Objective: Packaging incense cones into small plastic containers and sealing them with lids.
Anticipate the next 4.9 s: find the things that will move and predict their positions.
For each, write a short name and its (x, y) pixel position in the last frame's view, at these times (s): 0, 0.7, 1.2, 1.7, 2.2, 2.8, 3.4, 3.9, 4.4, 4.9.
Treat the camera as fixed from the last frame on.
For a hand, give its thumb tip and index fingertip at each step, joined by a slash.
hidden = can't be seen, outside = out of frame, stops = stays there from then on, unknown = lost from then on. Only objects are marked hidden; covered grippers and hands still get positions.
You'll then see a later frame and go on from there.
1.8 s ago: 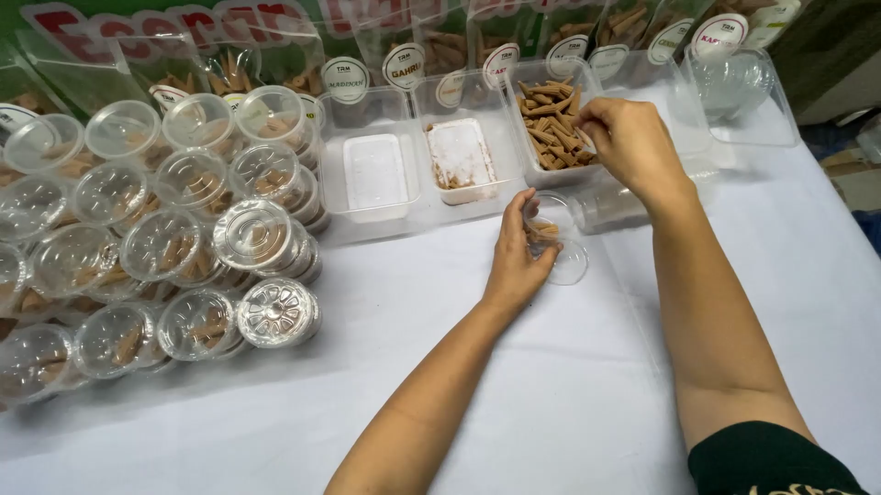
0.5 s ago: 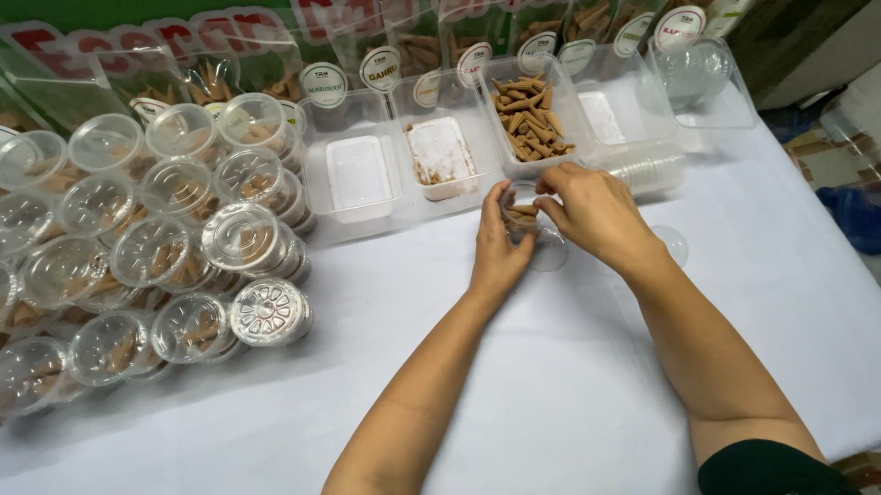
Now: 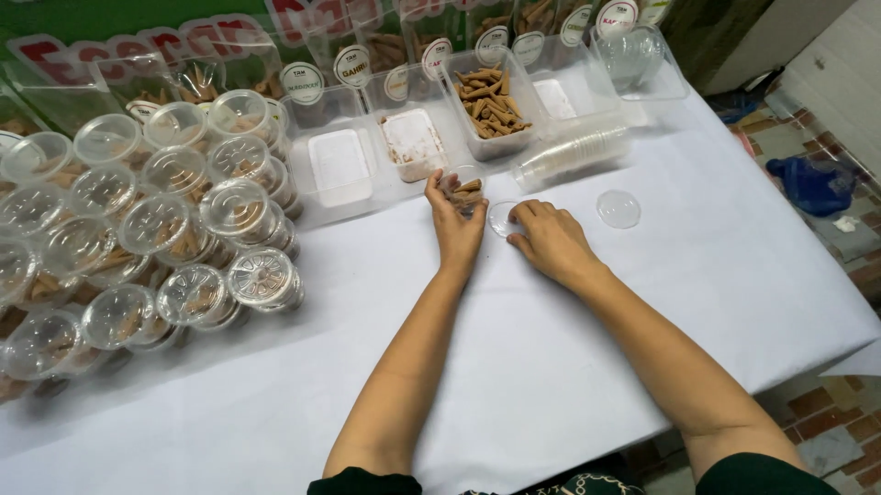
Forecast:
small clear plastic cup: (463, 194) (469, 217) (489, 220) (482, 209) (482, 216) (479, 214) (478, 215) (481, 217) stops
round clear plastic lid: (507, 219) (539, 198) (495, 210) (486, 200) (482, 208) (479, 208) (478, 208) (481, 210) stops
left hand: (484, 203)/(440, 171) (486, 229)/(454, 191) (502, 242)/(470, 187) (488, 218)/(475, 187) (471, 209)/(481, 188) (459, 207)/(465, 181) (459, 208)/(468, 189) (470, 212)/(478, 194) (470, 210)/(471, 193) (478, 210)/(480, 197)
right hand: (515, 238)/(515, 221) (567, 184)/(573, 174) (505, 198)/(507, 190) (501, 194)/(502, 181) (498, 192)/(501, 182) (499, 193)/(508, 179) (497, 188)/(501, 182) (490, 196)/(492, 180) (491, 196)/(493, 186) (493, 194)/(509, 166)

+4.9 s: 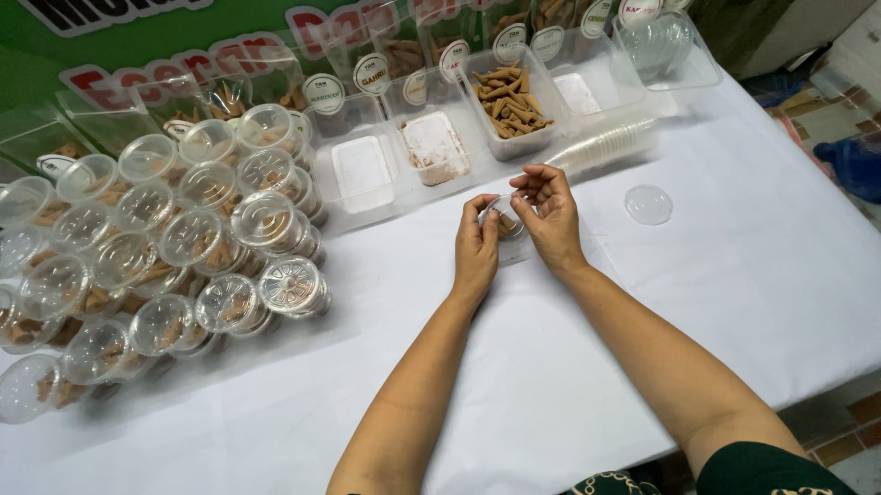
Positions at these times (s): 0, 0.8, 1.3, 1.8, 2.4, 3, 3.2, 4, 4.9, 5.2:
small clear plastic cup: (505, 221) (496, 219) (493, 219) (487, 215) (490, 223) (490, 220) (491, 226) (496, 224) stops
round clear plastic lid: (505, 214) (496, 212) (493, 213) (485, 207) (490, 215) (490, 213) (491, 221) stops
left hand: (496, 214)/(499, 200) (482, 210)/(489, 196) (471, 207)/(479, 191) (469, 209)/(470, 185) (461, 206)/(467, 200) (468, 207)/(471, 194) (466, 206)/(477, 195) (470, 207)/(474, 199) (478, 206)/(486, 204) (475, 206)/(483, 204)
right hand: (511, 197)/(527, 168) (510, 198)/(514, 184) (507, 201)/(505, 192) (500, 218)/(498, 182) (514, 203)/(500, 183) (518, 197)/(507, 175) (510, 206)/(503, 181) (514, 201)/(508, 177) (512, 205)/(503, 183) (509, 206)/(498, 199)

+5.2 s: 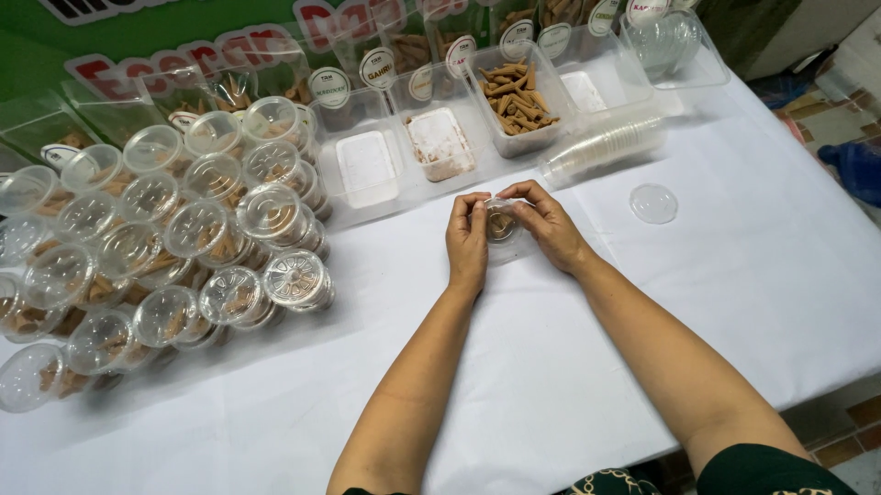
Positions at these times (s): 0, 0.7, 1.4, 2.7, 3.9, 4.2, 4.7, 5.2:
small clear plastic cup: (501, 226) (498, 221) (503, 217) (504, 221) (487, 217) (447, 245) (202, 320) (14, 390)
round clear plastic lid: (501, 219) (498, 215) (503, 210) (504, 215) (486, 207) (446, 233) (194, 307) outside
left hand: (479, 202)/(487, 200) (479, 204)/(482, 195) (487, 205)/(476, 191) (487, 203)/(485, 196) (453, 217)/(461, 209) (412, 268)/(420, 240) (214, 357)/(153, 342) (60, 416)/outside
right hand: (513, 202)/(502, 195) (522, 196)/(513, 178) (521, 195)/(516, 175) (522, 195)/(515, 175) (497, 234)/(503, 189) (456, 263)/(459, 217) (229, 330)/(224, 275) (63, 375)/(42, 344)

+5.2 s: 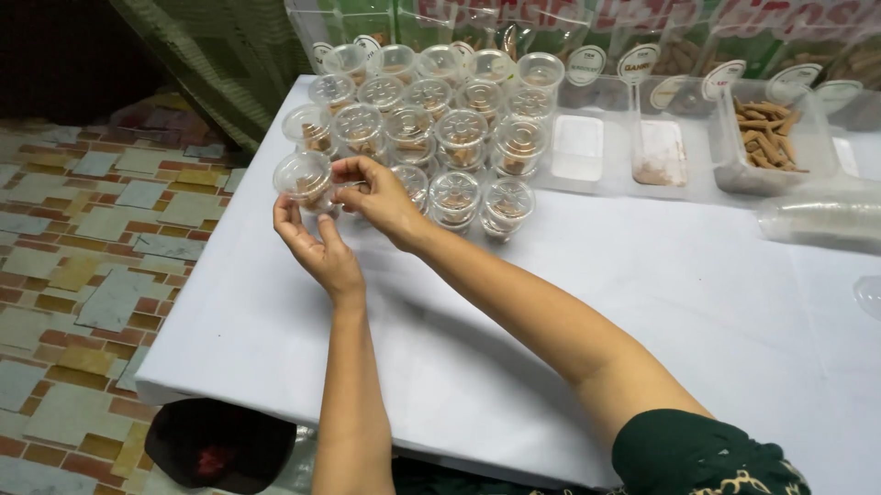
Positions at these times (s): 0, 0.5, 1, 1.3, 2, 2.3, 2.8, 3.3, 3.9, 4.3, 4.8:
small clear plastic cup: (310, 186) (294, 177) (300, 179) (300, 179) (300, 179) (300, 179) (300, 179) (300, 179) hidden hidden hidden
small clear plastic cup: hidden hidden hidden hidden hidden hidden (795, 216) (766, 218) (753, 214) (743, 208) (744, 207)
stack of nested clear cups: (823, 220) (823, 220) (823, 220) (823, 220) (837, 220) (831, 219) (859, 223) (864, 222) outside stops
left hand: (325, 219)/(286, 196) (325, 217)/(278, 191) (330, 219)/(263, 204) (362, 224)/(317, 227) (682, 293)/(725, 278) (753, 266)/(790, 234) (788, 232)/(797, 194) (756, 233)/(780, 190) (755, 235)/(751, 189) (752, 227)/(736, 182) (758, 226)/(736, 181)
right hand: (335, 193)/(331, 165) (322, 188)/(312, 163) (345, 198)/(334, 173) (485, 236)/(468, 229) (837, 229)/(843, 199) (806, 230)/(830, 191) (818, 240)/(843, 194) (815, 240)/(813, 202) (768, 228)/(760, 218) (791, 136)/(782, 122) (763, 134)/(767, 127)

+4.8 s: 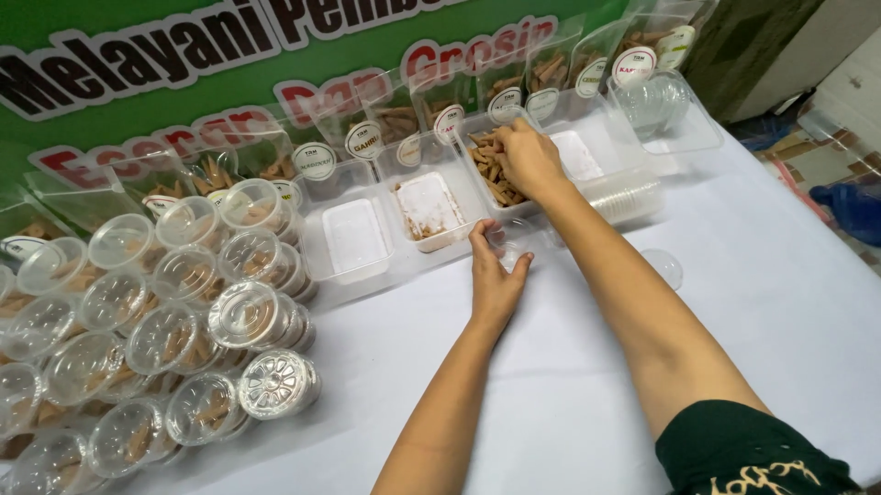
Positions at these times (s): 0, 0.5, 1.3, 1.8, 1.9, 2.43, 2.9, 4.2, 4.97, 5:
left hand: (530, 256)/(492, 222) (538, 264)/(510, 220) (536, 262)/(497, 219) (531, 260)/(492, 218) (531, 259)/(492, 218) (531, 259)/(492, 218) (534, 264)/(503, 217) (530, 262)/(493, 215) stops
right hand: (500, 158)/(499, 152) (525, 249)/(525, 242) (523, 165)/(523, 162) (522, 161)/(511, 139) (530, 167)/(516, 156) (543, 198)/(543, 192) (524, 247)/(521, 242) (491, 192)/(495, 204) (513, 190)/(507, 184) (514, 189)/(507, 183)

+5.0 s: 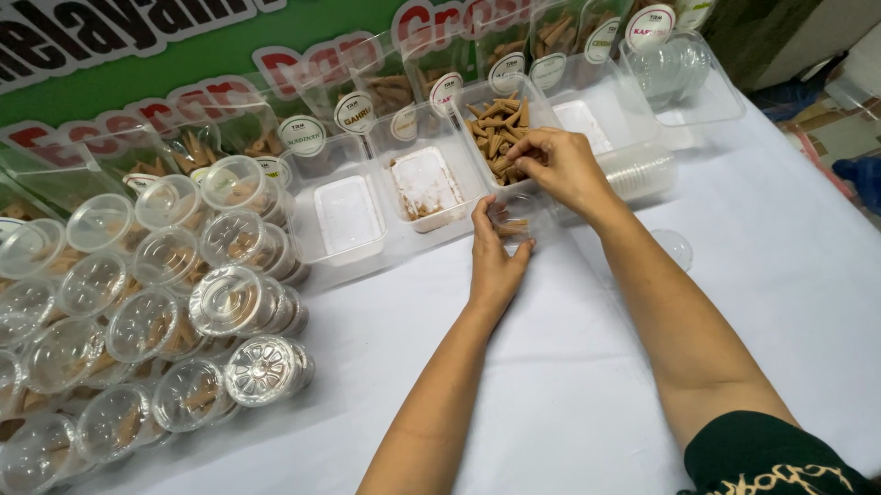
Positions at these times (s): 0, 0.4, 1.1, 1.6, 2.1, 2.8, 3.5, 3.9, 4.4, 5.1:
brown incense cone: (505, 165) (527, 208) hidden hidden hidden hidden hidden hidden hidden hidden
right hand: (516, 166)/(508, 159) (527, 201)/(519, 200) (516, 233)/(511, 232) (535, 142)/(535, 147) (504, 170)/(524, 183) (521, 176)/(527, 182) (521, 221)/(511, 220) (518, 213)/(514, 212) (608, 99)/(604, 101) (638, 73)/(658, 47)

